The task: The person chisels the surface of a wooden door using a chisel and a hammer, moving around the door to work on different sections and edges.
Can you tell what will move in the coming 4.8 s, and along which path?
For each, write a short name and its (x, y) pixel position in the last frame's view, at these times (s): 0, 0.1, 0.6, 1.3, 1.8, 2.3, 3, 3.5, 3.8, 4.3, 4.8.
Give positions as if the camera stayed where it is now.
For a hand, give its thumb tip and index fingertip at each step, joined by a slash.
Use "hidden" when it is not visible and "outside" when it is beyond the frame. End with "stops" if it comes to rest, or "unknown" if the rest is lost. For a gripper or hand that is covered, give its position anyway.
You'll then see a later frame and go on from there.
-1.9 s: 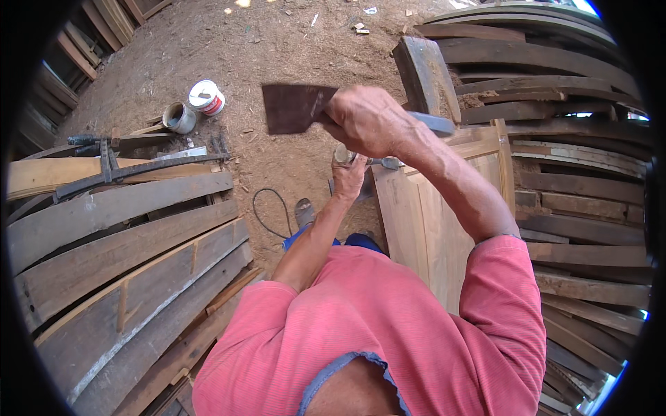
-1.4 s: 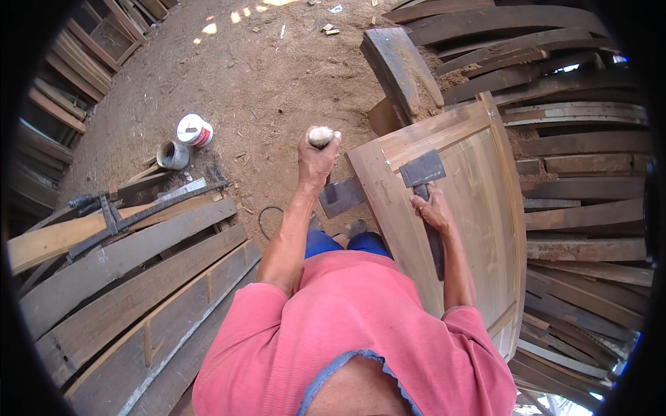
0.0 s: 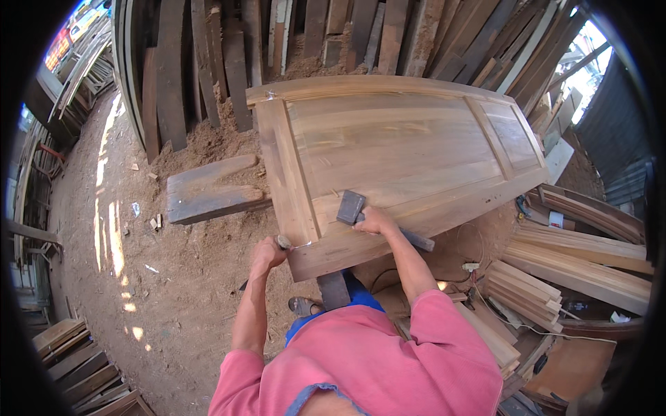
hatchet-style hammer with dark handle: (358, 213) (363, 215) (361, 220) (365, 225) (372, 235) (371, 235) (328, 206) (332, 175) (350, 173) (310, 150) (316, 147)
chisel: (264, 262) (270, 260) (246, 233) (247, 124) (247, 127) (247, 125) (293, 123) (302, 116) (299, 109) (294, 112) (297, 116)
left hand: (293, 250)/(278, 247) (296, 251)/(284, 247) (268, 224)/(267, 212) (272, 126)/(271, 95) (273, 129)/(279, 109) (270, 131)/(278, 117) (310, 133)/(323, 128) (315, 132)/(325, 126) (313, 126)/(322, 119) (306, 131)/(317, 121) (306, 136)/(320, 127)
right hand: (356, 227)/(365, 222) (361, 228)/(370, 222) (359, 234)/(368, 227) (361, 233)/(374, 229) (361, 242)/(378, 237) (360, 241)/(377, 240) (315, 205)/(319, 211) (328, 169)/(331, 171) (351, 164)/(356, 164) (305, 147)/(304, 152) (306, 141)/(306, 147)

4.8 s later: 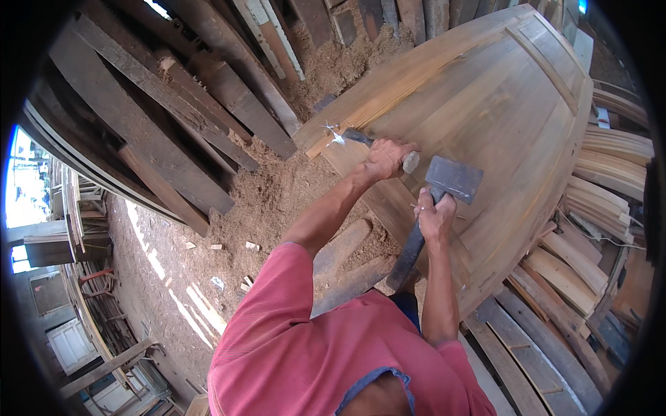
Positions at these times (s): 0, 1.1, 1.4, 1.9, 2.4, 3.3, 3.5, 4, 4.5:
hatchet-style hammer with dark handle: (438, 193) (423, 204) (477, 217) (439, 214) (422, 214) (435, 207) (422, 219) (387, 248) (387, 248)
chisel: (377, 147) (361, 152) (357, 149) (352, 152) (298, 163) (336, 160) (400, 202) (366, 120) (359, 119)
left hand: (402, 168)/(414, 151) (388, 174)/(401, 156) (383, 170)/(396, 151) (376, 177)/(390, 156) (329, 152)/(325, 124) (371, 182)/(386, 169) (426, 223)/(444, 191) (332, 239)/(311, 214) (328, 261)/(320, 249)
right hand: (422, 190)/(425, 196) (408, 201)/(411, 200) (473, 200)/(473, 200) (425, 204)/(421, 210) (411, 217)/(414, 223) (418, 211)/(428, 198) (377, 179)/(390, 157) (348, 122)/(344, 115) (345, 128)/(337, 121)

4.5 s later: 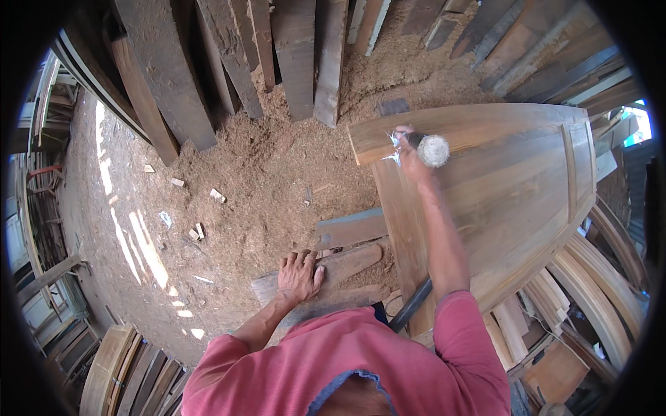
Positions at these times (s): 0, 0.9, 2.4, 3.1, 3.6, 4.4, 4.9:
hatchet-style hammer with dark handle: (413, 303) (413, 303) (413, 303) (413, 303) (453, 302) (455, 310) (477, 355)
chisel: (420, 144) (393, 168) (354, 272) (381, 224) (383, 244) (411, 267) (428, 332)
left hand: (321, 269)/(314, 252) (320, 269)/(313, 254) (314, 258)/(301, 236) (306, 250)/(292, 228) (405, 277)/(419, 253) (426, 296)/(455, 301) (433, 339)/(460, 337)
right hand: (399, 143)/(396, 132) (388, 151)/(384, 140) (349, 267)/(348, 258) (374, 261)/(377, 262) (408, 287)/(420, 273) (434, 304)/(426, 297) (462, 350)/(460, 339)

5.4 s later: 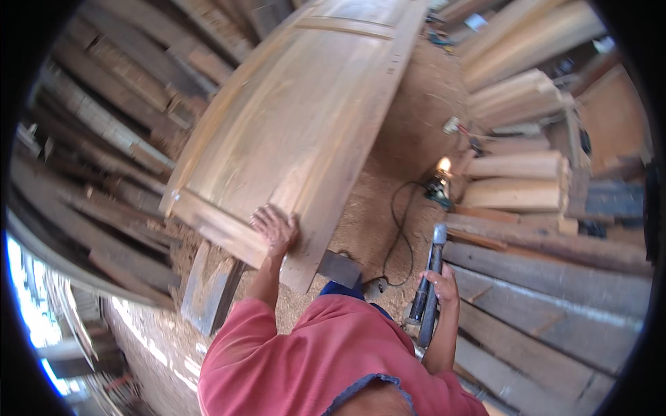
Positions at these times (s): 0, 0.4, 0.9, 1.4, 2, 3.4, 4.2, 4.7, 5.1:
hatchet-style hammer with dark handle: (437, 260) (408, 212) (351, 142) (338, 109) (338, 94) (346, 79) stops
chisel: (421, 292) (413, 249) (370, 175) (364, 132) hidden (355, 92) stops
left hand: (293, 215)/(266, 206) (297, 218)/(273, 207) (288, 216)/(264, 211) (276, 223)/(252, 222) (271, 223)/(252, 231) (308, 154)/(298, 173) (312, 140)/(301, 158) (299, 156)/(280, 173) (270, 230)/(263, 237)
right hand: (427, 274)/(428, 270) (409, 230)/(409, 227) (355, 154)/(356, 157) (345, 122)/(348, 124) (348, 107)/(351, 103) (360, 39)/(360, 29) (366, 41)/(363, 37) (348, 82)/(351, 81) (344, 80)/(351, 79)

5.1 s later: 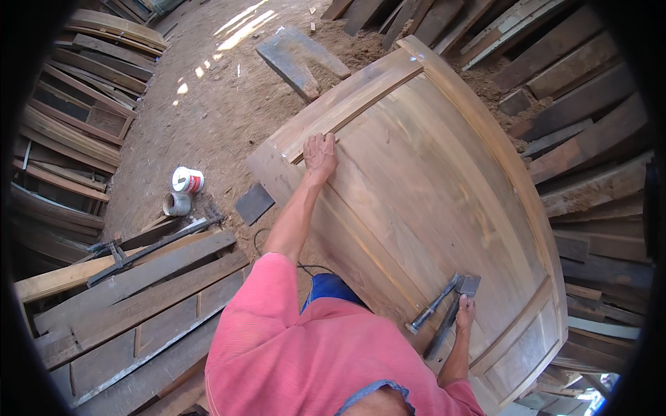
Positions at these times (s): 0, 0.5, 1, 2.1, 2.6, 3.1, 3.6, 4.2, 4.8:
reddish wooden block: hidden hidden hidden hidden (331, 354) (331, 354) (326, 344) (404, 393) (452, 316)
left hand: (333, 147)/(329, 136) (356, 110)/(343, 106) (381, 150)/(373, 127) (423, 226)/(423, 198) (428, 210)/(425, 186) (413, 185)/(420, 167) (427, 193)/(427, 169) (418, 240)/(416, 214) (427, 324)/(463, 295)
right hand: (463, 296)/(461, 302) (463, 296)/(459, 304) (440, 293)/(457, 300) (423, 380)/(415, 378) (340, 363)/(334, 362) (325, 358)/(319, 364) (331, 350)/(328, 354) (396, 400)/(397, 403) (459, 346)/(471, 335)

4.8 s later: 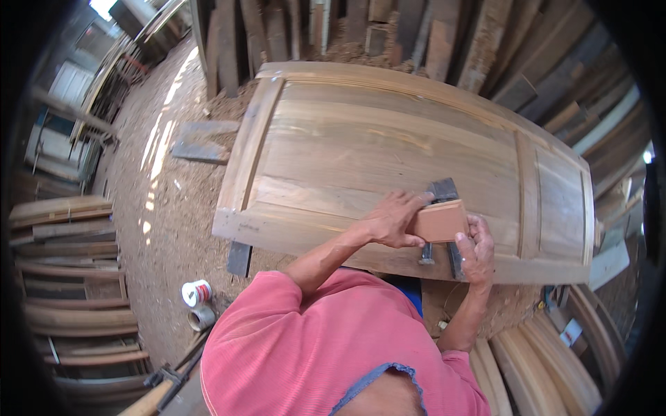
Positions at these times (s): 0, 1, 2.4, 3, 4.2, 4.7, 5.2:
hatchet-style hammer with dark handle: (444, 193) (413, 153) (207, 143) (203, 138) (365, 196) (483, 269) (472, 275)
reddish wooden block: (440, 222) (244, 176) (251, 170) (252, 169) (348, 200) (468, 255) (461, 259)
left hand: (420, 243)/(428, 197) (228, 171)/(221, 171) (240, 167)/(233, 169) (240, 166)/(234, 168) (326, 190)/(319, 178) (284, 177)/(264, 167) (276, 175)/(257, 164)
right hand: (459, 236)/(463, 219) (405, 175)/(405, 170) (202, 135)/(201, 137) (199, 131)/(198, 132) (347, 200)/(351, 195) (473, 268)/(474, 263) (467, 270)/(467, 270)

